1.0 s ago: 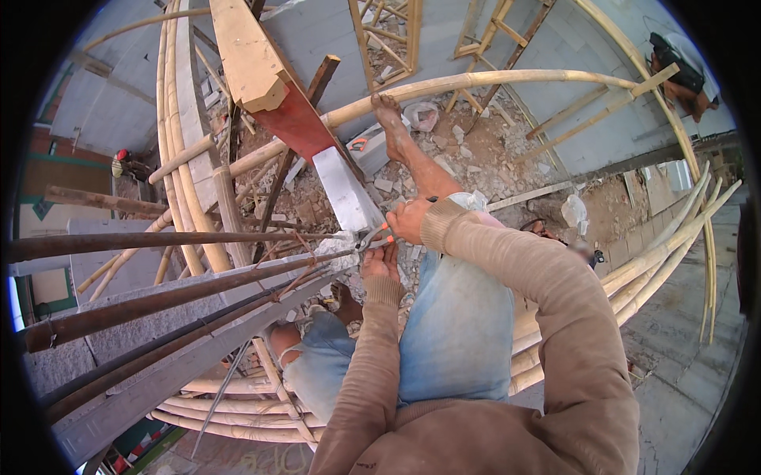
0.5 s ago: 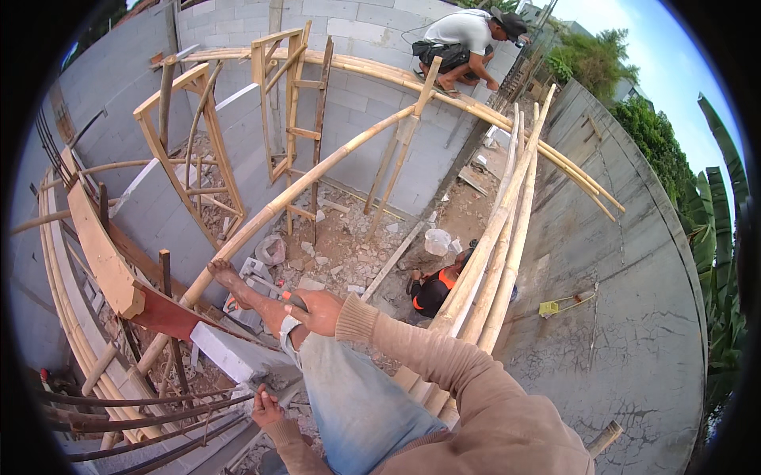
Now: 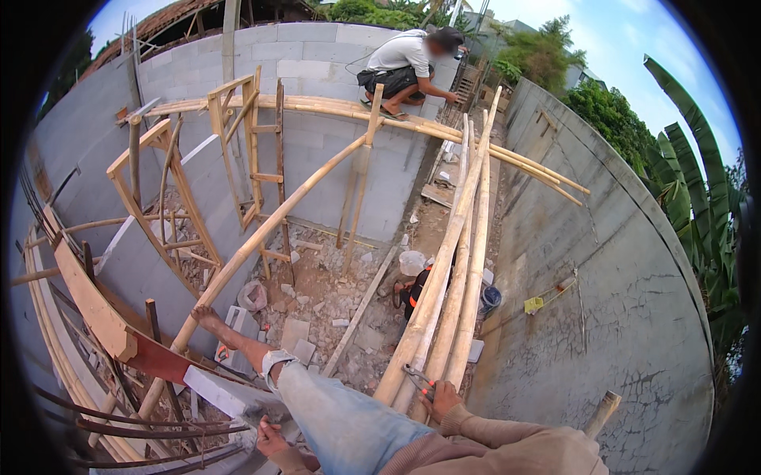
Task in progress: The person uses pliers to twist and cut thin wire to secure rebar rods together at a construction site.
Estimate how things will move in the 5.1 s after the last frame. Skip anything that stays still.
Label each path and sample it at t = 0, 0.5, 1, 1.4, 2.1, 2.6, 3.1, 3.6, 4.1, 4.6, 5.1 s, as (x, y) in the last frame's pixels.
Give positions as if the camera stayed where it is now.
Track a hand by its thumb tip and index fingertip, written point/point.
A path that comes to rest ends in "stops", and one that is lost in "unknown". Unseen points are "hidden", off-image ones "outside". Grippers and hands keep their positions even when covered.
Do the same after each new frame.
left hand: (261, 421)/(265, 415) (266, 419)/(267, 412) (288, 421)/(293, 419) (295, 422)/(301, 419) (292, 424)/(301, 427) (293, 423)/(302, 428) (290, 426)/(300, 422) (311, 434)/(321, 434) (302, 430)/(308, 429) (308, 432)/(310, 427) (301, 430)/(306, 430)
right hand: (420, 398)/(434, 385) (408, 391)/(420, 370) (289, 422)/(282, 407) (291, 416)/(291, 415) (287, 406)/(287, 402) (288, 405)/(291, 403) (289, 392)/(289, 392) (291, 403)/(291, 406) (289, 400)/(288, 401) (292, 398)/(290, 398) (287, 407)/(284, 404)

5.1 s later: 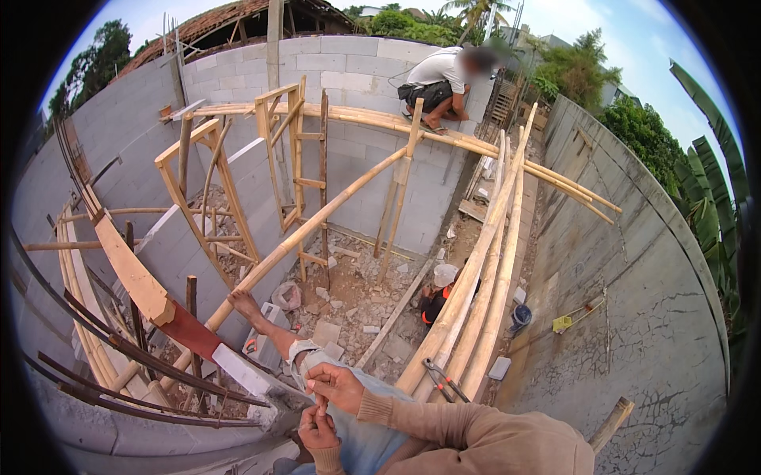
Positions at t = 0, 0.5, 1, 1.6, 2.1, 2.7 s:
thin tie wire: (316, 395) (319, 396) (319, 396) (315, 387) (322, 381) (324, 384)
left hand: (320, 407)/(325, 408) (321, 407)/(326, 410) (324, 411)/(327, 412) (327, 414)/(328, 412) (274, 412)/(261, 411) (214, 384)/(209, 388)
right hand: (311, 381)/(309, 379) (313, 380)/(311, 379) (315, 377)/(313, 374) (311, 376)/(309, 371) (314, 362)/(312, 361) (318, 374)/(314, 372)

